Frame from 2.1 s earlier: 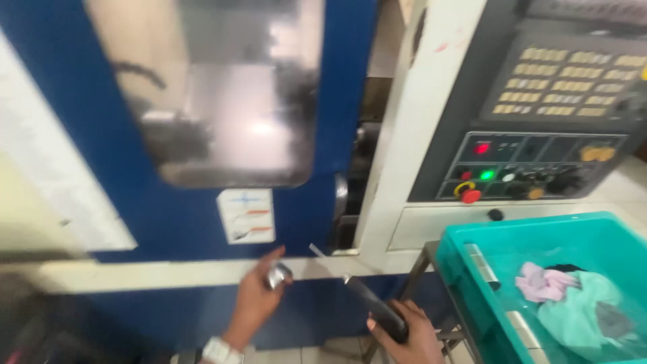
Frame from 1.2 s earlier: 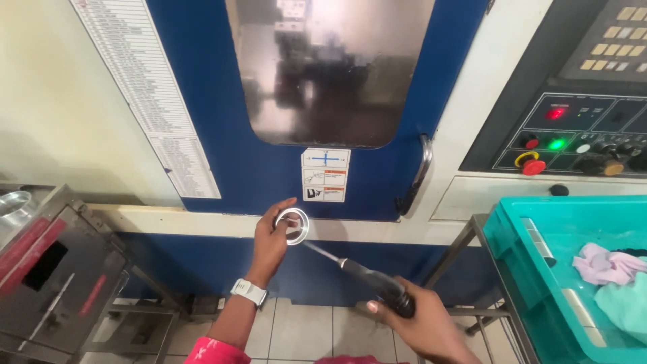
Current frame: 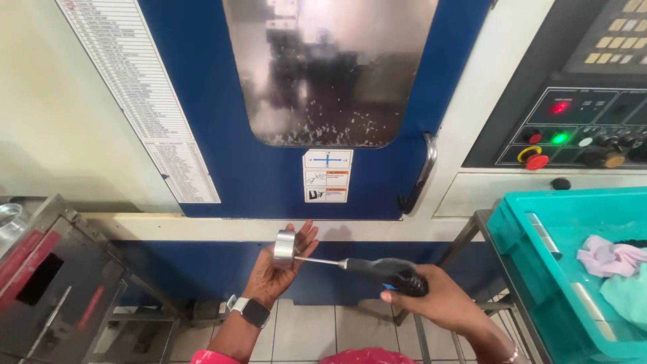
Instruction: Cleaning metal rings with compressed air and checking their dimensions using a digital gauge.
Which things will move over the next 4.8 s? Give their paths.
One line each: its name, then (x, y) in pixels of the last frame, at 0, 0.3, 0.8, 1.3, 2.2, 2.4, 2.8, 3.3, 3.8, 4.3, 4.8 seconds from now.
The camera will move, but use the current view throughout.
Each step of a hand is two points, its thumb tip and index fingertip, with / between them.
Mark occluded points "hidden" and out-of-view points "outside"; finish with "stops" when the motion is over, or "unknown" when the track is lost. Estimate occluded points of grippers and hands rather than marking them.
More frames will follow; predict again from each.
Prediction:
black air blow gun with blue trigger: (384, 273) (380, 286) (384, 276) (388, 286) (419, 299) (447, 286) hidden hidden hidden hidden hidden
shiny metal ring: (285, 249) (284, 248) (291, 252) (301, 260) (309, 270) (318, 296) (270, 330) outside outside outside outside
left hand: (289, 237)/(292, 226) (288, 239)/(291, 226) (287, 243)/(292, 231) (296, 255)/(311, 242) (309, 265)/(313, 250) (317, 293)/(326, 270) (268, 345)/(267, 307) outside outside outside outside
right hand: (384, 293)/(400, 293) (380, 309)/(389, 307) (382, 298)/(399, 300) (385, 308)/(397, 304) (425, 326)/(431, 322) (453, 311)/(454, 297) (538, 243)/(554, 237) (214, 360)/(202, 280) outside outside outside

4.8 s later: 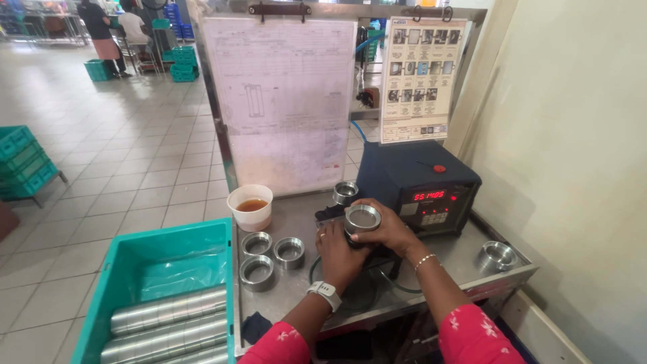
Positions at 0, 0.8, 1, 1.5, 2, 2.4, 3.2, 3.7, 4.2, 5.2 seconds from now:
shiny metal ring: (362, 219) (363, 217) (362, 218) (371, 219) (377, 215) (367, 183) (125, 315) (140, 342) (126, 306) (173, 253)
small dark blue cloth: (256, 328) (256, 328) (256, 328) hidden hidden hidden (269, 249) (251, 204) (246, 203) (215, 252)
left hand: (372, 245)/(344, 220) (371, 243)/(343, 220) (373, 239)/(340, 218) (382, 231)/(360, 199) (386, 234)/(382, 208) (376, 210)/(372, 176) (123, 301)/(133, 294) (133, 325)/(134, 332) (130, 303)/(134, 292) (187, 263)/(182, 237)
right hand: (352, 238)/(352, 207) (352, 233)/(381, 208) (352, 263)/(379, 227) (379, 243)/(385, 224) (386, 246)/(386, 221) (371, 261)/(374, 240) (261, 239)/(264, 242) (248, 209)/(244, 205) (239, 201)/(241, 199) (200, 251)/(202, 231)

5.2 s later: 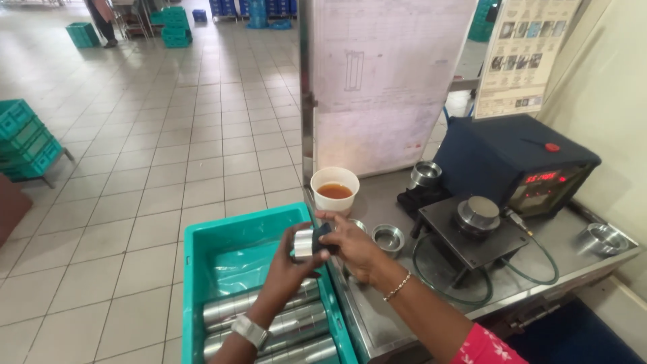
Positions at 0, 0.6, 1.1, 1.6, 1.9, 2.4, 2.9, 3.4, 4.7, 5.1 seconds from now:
shiny metal ring: (304, 243) (309, 250) (312, 256) stops
shiny metal ring: (365, 259) (365, 259) (368, 255) (377, 271) (343, 262) (294, 253) (299, 259) stops
shiny metal ring: (355, 226) (355, 226) (355, 226) (355, 226) (355, 226) (355, 226) (356, 221) (383, 253) (287, 260) (294, 263)
small dark blue cloth: (323, 238) (381, 244) (406, 238) (387, 251) (364, 252) (385, 244) (406, 242) (396, 244) (424, 265) (435, 255)
left hand: (323, 253)/(304, 225) (313, 244)/(299, 246) (388, 267)/(360, 235) (390, 287)/(365, 246) (349, 256)/(327, 241) (295, 242)/(282, 238) (372, 227)/(347, 207) (388, 271)/(369, 235) (292, 241)/(277, 235) (402, 245)/(384, 214)
right hand: (322, 239)/(314, 216) (390, 244)/(386, 218) (412, 243)/(412, 220) (385, 255)/(376, 231) (367, 259)/(355, 229) (395, 248)/(387, 224) (411, 244)/(408, 224) (398, 246)/(394, 227) (435, 271)/(421, 241) (443, 261)/(435, 237)

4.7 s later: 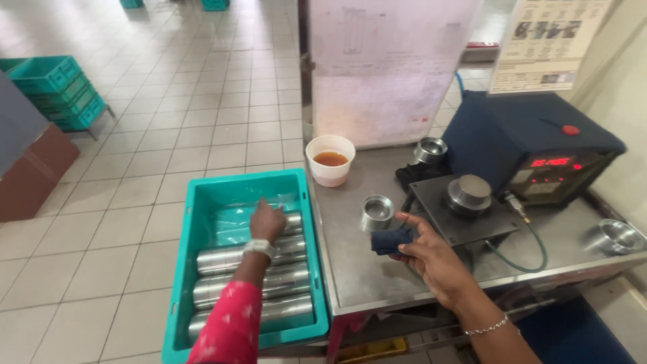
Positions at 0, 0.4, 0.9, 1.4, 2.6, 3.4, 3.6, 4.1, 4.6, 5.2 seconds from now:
shiny metal ring: (377, 212) (376, 204) (358, 243) (276, 222) hidden hidden hidden hidden hidden hidden
small dark blue cloth: (391, 240) (408, 232) (377, 232) (335, 245) hidden hidden hidden hidden hidden hidden
left hand: (285, 207)/(271, 200) (383, 220)/(370, 189) (364, 267)/(356, 215) (274, 206)/(271, 212) (543, 354)/(542, 338) unknown
right hand: (400, 245)/(394, 216) (413, 238)/(413, 215) (378, 232)/(373, 207) (347, 255)/(336, 213) outside unknown

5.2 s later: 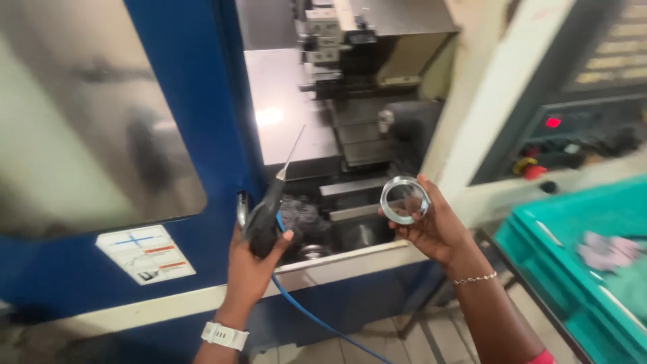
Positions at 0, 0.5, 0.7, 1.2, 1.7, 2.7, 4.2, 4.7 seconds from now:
black air blow gun with blue trigger: (264, 217) (385, 144) (390, 123) (375, 136) (352, 111) (368, 113) (355, 109) (335, 86)
blue sliding machine door with window: (116, 167) (72, 147) (100, 141) stops
shiny metal ring: (404, 200) (347, 212) (344, 201) (337, 177) (337, 158) hidden (356, 177) (326, 146)
shiny metal ring: hidden (258, 120) (258, 120) (258, 120) (258, 120) (260, 123) (286, 183) (272, 176)
left hand: (291, 235)/(273, 227) (356, 210)/(333, 191) (367, 185)/(350, 178) (368, 189)/(350, 181) (348, 170)/(325, 161) (281, 146)/(274, 145) (287, 175)/(279, 171) (273, 162)/(267, 158)
right hand: (425, 175)/(406, 203) (347, 185)/(338, 197) (345, 178)/(336, 189) (344, 168)/(339, 174) (339, 148)/(328, 149) (347, 163)/(349, 167) (341, 164)/(351, 175) (314, 132)/(324, 142)

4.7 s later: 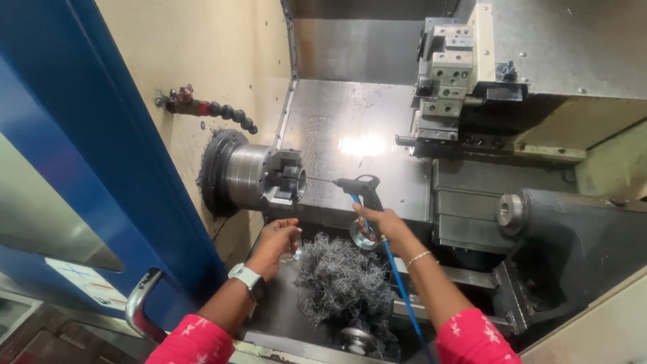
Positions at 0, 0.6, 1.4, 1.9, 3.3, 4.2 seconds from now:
black air blow gun with blue trigger: (363, 191) (352, 196) (367, 192) (366, 190) (295, 278) (149, 255)
shiny metal ring: (365, 234) (368, 231) (367, 233) (366, 230) (346, 219) (306, 173)
shiny metal ring: (291, 248) (291, 236) (293, 245) (305, 247) hidden (200, 242)
left hand: (299, 231)/(296, 222) (296, 218)/(298, 211) (301, 227)/(303, 220) (315, 228)/(316, 229) (299, 300)/(291, 305) (185, 291)/(189, 244)
right hand: (354, 212)/(365, 228) (350, 218)/(361, 229) (354, 216)/(364, 228) (351, 213)/(361, 227) (334, 217)/(343, 210) (302, 171)/(302, 177)

